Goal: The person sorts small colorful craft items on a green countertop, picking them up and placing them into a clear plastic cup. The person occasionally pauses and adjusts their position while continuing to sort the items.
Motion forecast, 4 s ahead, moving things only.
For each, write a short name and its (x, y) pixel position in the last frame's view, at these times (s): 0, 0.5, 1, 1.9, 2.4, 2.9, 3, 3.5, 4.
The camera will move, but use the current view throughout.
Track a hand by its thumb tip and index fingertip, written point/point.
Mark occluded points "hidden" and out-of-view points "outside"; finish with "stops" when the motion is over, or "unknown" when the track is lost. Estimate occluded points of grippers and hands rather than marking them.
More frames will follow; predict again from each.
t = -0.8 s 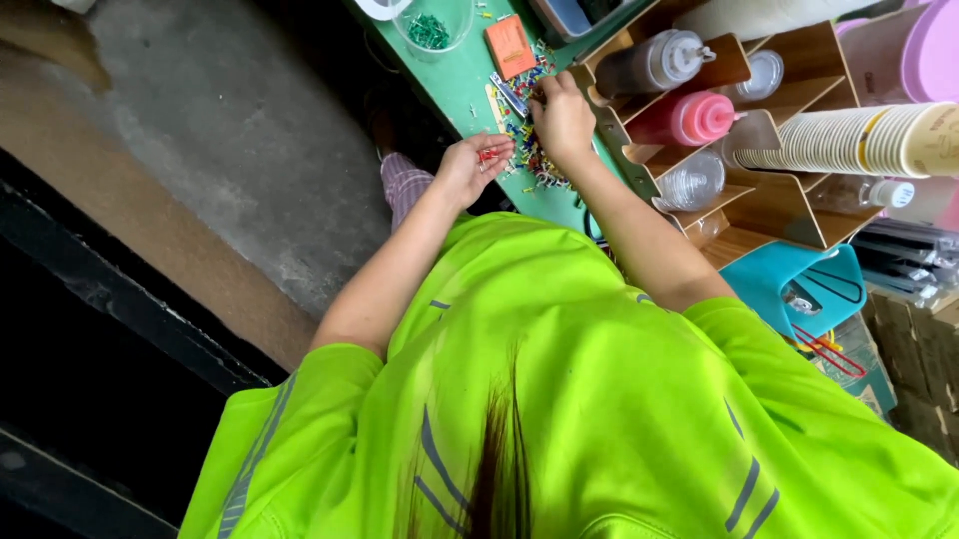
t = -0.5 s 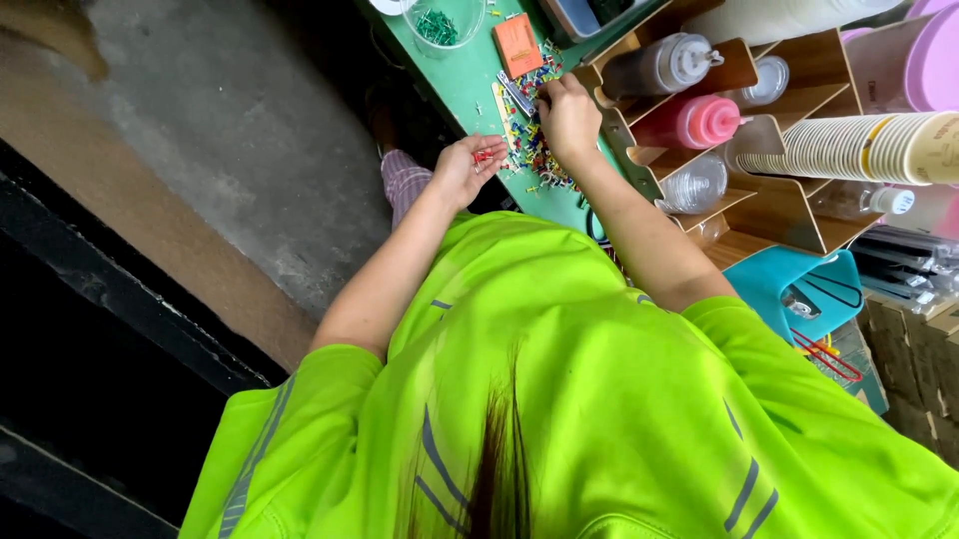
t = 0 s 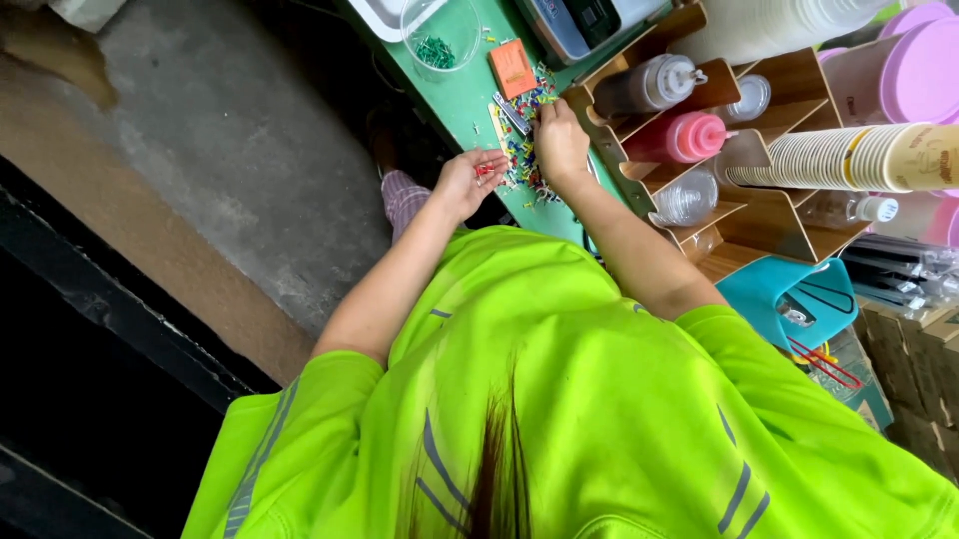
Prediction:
bunch of small red craft pieces: (484, 169) (487, 162) (483, 179) (490, 174) (476, 184) (480, 173) (481, 172) (493, 170) (402, 198)
left hand: (480, 148)/(502, 151) (483, 138)/(506, 142) (481, 154)/(503, 159) (489, 147)/(511, 154) (473, 160)/(492, 167) (478, 151)/(497, 158) (478, 149)/(498, 155) (487, 145)/(510, 151) (408, 172)/(424, 186)
right hand: (537, 119)/(543, 116) (540, 131)/(541, 122) (531, 119)/(530, 110) (516, 141)/(516, 131) (527, 118)/(520, 115) (521, 120)/(524, 122) (522, 124)/(524, 126) (515, 145)/(518, 148) (579, 230)/(579, 230)

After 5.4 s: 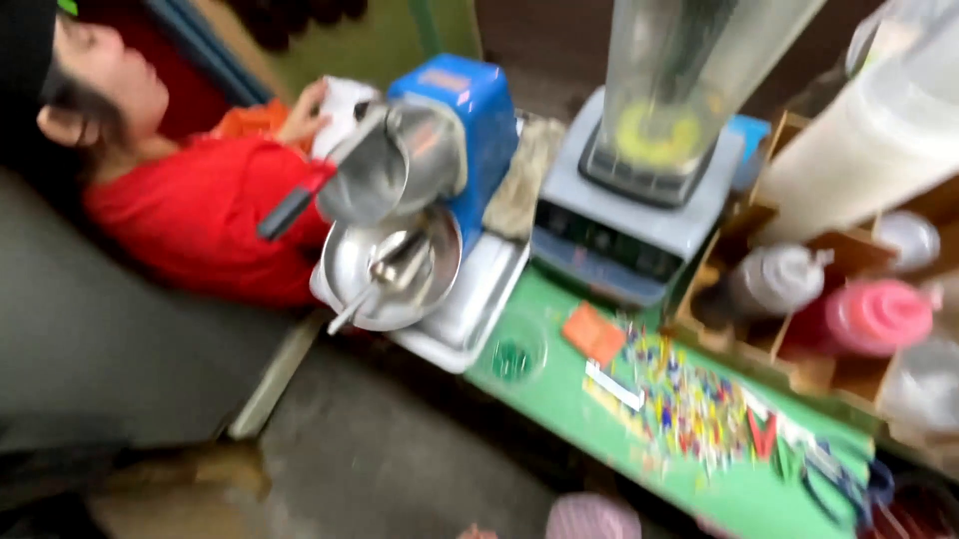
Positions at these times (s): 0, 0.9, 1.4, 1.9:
bunch of small red craft pieces: hidden hidden (544, 464) (542, 442)

